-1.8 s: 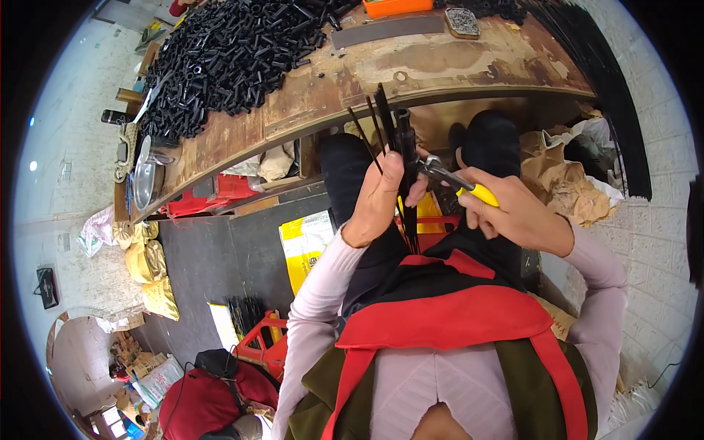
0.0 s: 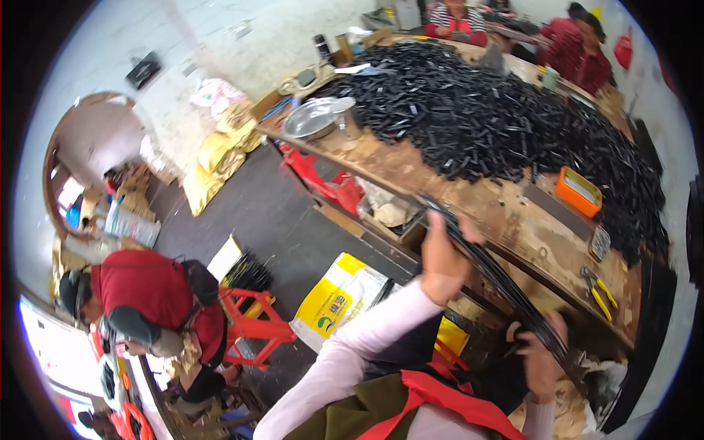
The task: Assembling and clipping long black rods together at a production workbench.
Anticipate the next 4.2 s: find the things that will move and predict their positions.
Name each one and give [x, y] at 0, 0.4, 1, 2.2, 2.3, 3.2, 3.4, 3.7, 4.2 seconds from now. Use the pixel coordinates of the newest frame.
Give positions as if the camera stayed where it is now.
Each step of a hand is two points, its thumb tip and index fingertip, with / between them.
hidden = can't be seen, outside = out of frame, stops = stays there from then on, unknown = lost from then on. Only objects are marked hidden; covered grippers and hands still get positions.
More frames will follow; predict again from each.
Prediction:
black rod assembly with hub: [495, 275] hidden hidden [513, 339] [516, 334] [520, 318] [519, 321] [516, 327] [515, 343]
black plastic ring cap: hidden hidden hidden hidden hidden hidden [632, 249] [590, 270] [560, 316]
left hand: [432, 212]/[461, 220] [494, 275]/[517, 289] [510, 308]/[515, 301] [518, 326]/[523, 321] [517, 322]/[522, 316] [527, 315]/[519, 309] [527, 317]/[525, 310] [532, 324]/[542, 312] [537, 340]/[551, 323]
right hand: [537, 343]/[543, 315] [639, 386]/[638, 386] [520, 309]/[524, 297] [523, 334]/[536, 328] [524, 331]/[538, 326] [628, 254]/[635, 249] [627, 253]/[632, 247] [594, 275]/[594, 265] [567, 321]/[565, 312]

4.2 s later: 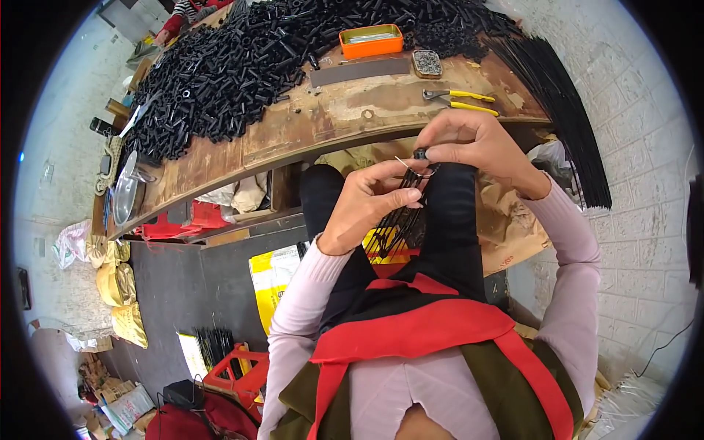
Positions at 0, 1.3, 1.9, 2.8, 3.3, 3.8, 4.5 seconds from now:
yellow-handled pliers: [456, 99] [456, 99] [456, 99] [456, 99] [456, 99] [456, 99] [425, 167]
black rod assembly with hub: [400, 214] [442, 213] [411, 186] [362, 181] [358, 192] [352, 174] [360, 196]
black plastic ring cap: [420, 154] [461, 183] [395, 140] [345, 129] [337, 139] [329, 145] [345, 168]
left hand: [419, 194]/[422, 167] [446, 196]/[452, 193] [414, 161]/[391, 147] [352, 144]/[351, 124] [353, 146]/[346, 128] [347, 148]/[349, 138] [374, 175]/[376, 157]
right hand: [433, 153]/[424, 146] [468, 201]/[472, 176] [424, 163]/[424, 142] [355, 188]/[359, 188] [352, 191]/[356, 189] [445, 123]/[454, 107] [427, 177]/[416, 171]

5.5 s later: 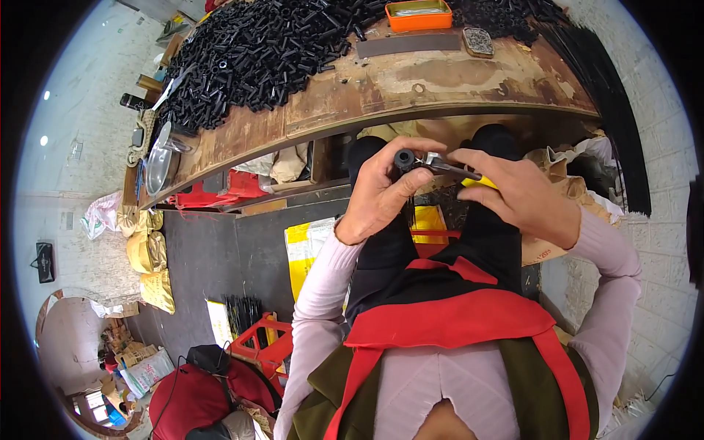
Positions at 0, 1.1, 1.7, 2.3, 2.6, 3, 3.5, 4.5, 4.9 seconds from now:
yellow-handled pliers: [462, 174] [469, 194] [463, 191] [463, 180] [471, 181] [483, 59] [476, 29] [496, 112] [512, 175]
black rod assembly with hub: [409, 198] [408, 195] [403, 195] [404, 199] [413, 195] [395, 153] [414, 151] [413, 200] [426, 206]
black plastic ring cap: [404, 159] [404, 162] [395, 158] [401, 159] [411, 166] [367, 119] [408, 120] [415, 154] [436, 162]
left hand: [432, 174]/[435, 157] [423, 176]/[435, 149] [413, 174]/[429, 157] [419, 174]/[417, 168] [426, 182]/[423, 172] [393, 122]/[399, 99] [418, 121]/[423, 104] [406, 154]/[436, 136] [424, 158]/[459, 147]
right hand: [471, 190]/[461, 154] [489, 224]/[472, 211] [477, 216]/[460, 184] [467, 197]/[472, 198] [471, 200]/[486, 212] [491, 71]/[487, 64] [479, 39]/[480, 33] [459, 143]/[461, 139] [464, 172]/[471, 159]

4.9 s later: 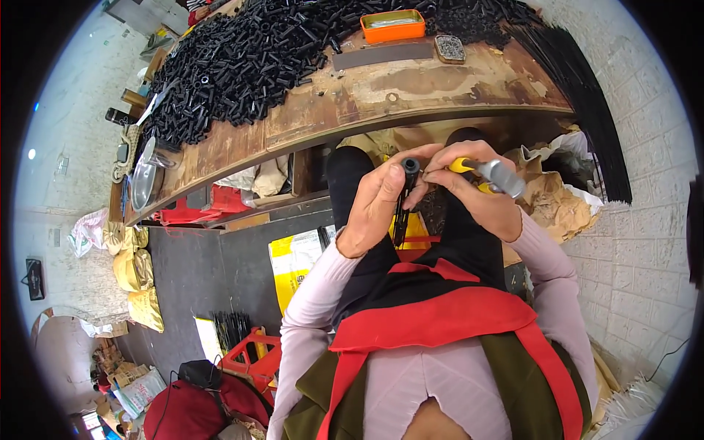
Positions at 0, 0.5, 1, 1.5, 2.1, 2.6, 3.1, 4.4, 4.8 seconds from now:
yellow-handled pliers: [484, 174] [486, 180] [470, 176] [467, 164] [440, 136] [456, 175] [459, 178] [507, 73] [507, 67]
black rod assembly with hub: [403, 209] [408, 206] [400, 202] [391, 202] [383, 187] [396, 184] [397, 192] hidden hidden
black plastic ring cap: [410, 166] [418, 165] [406, 161] [401, 159] [374, 138] [400, 143] [402, 152] hidden hidden
left hand: [398, 163]/[433, 151] [407, 163]/[439, 149] [400, 162]/[427, 143] [390, 157]/[421, 133] [360, 137]/[396, 118] [383, 140]/[414, 156] [389, 150]/[415, 168] unknown
right hand: [438, 174]/[443, 161] [441, 174]/[448, 162] [430, 169]/[433, 156] [425, 164]/[427, 150] [441, 145]/[436, 156] [460, 185]/[444, 176] [458, 186]/[457, 197] [510, 86]/[511, 74] [511, 83]/[511, 70]

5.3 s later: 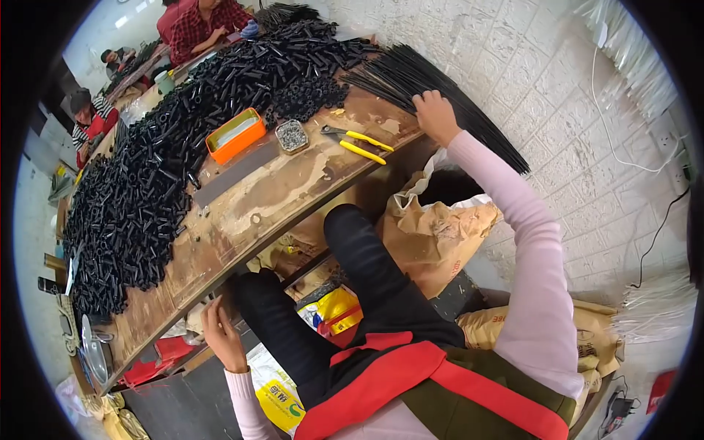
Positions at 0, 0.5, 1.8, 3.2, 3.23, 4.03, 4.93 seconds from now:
bundle of long black rods: hidden [413, 90] [191, 193] [187, 240] [188, 240] [221, 271] [213, 267]
left hand: [223, 311]/[223, 302] [277, 291]/[280, 281] [209, 243]/[226, 236] [206, 275]/[217, 253] [213, 282]/[225, 257] [214, 270]/[239, 255] [225, 283]/[238, 256]
right hand: [415, 114]/[417, 109] [414, 109]/[415, 106] [345, 136]/[342, 144] [136, 99]/[138, 131] [126, 108]/[127, 141] [163, 196]/[152, 201] [307, 110]/[304, 143]

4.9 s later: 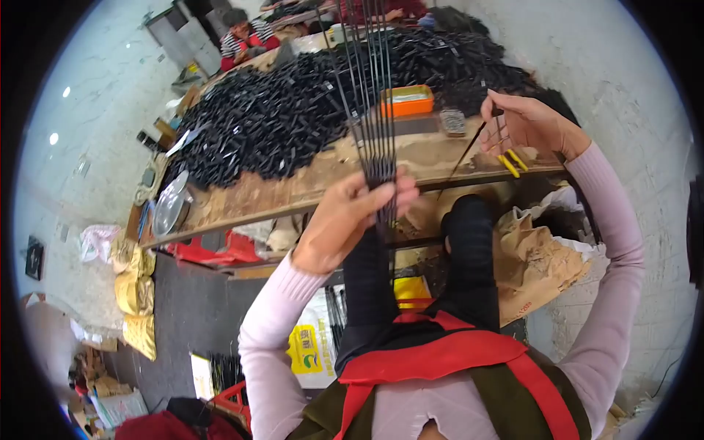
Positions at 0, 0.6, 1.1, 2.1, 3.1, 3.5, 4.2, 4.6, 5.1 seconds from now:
bundle of long black rods: [380, 170] [407, 163] [404, 168] [387, 161] [385, 147] [388, 140] [382, 148] [383, 150] [384, 154]
few spare black rods: [486, 126] [528, 106] hidden hidden hidden hidden hidden hidden hidden
left hand: [387, 183]/[400, 174] [411, 179]/[423, 176] [395, 159]/[421, 164] [377, 166]/[380, 153] [396, 176]/[396, 151] [395, 156]/[393, 136] [386, 136]/[387, 125] [384, 132]/[388, 124] [387, 140]/[391, 130]
right hand: [489, 102]/[477, 124] [522, 111]/[525, 95] [394, 103]/[368, 113] [388, 195]/[379, 190] [404, 100]/[402, 101] [404, 100]/[404, 100] [430, 135]/[394, 118] [434, 141]/[393, 119] [432, 131]/[411, 118]

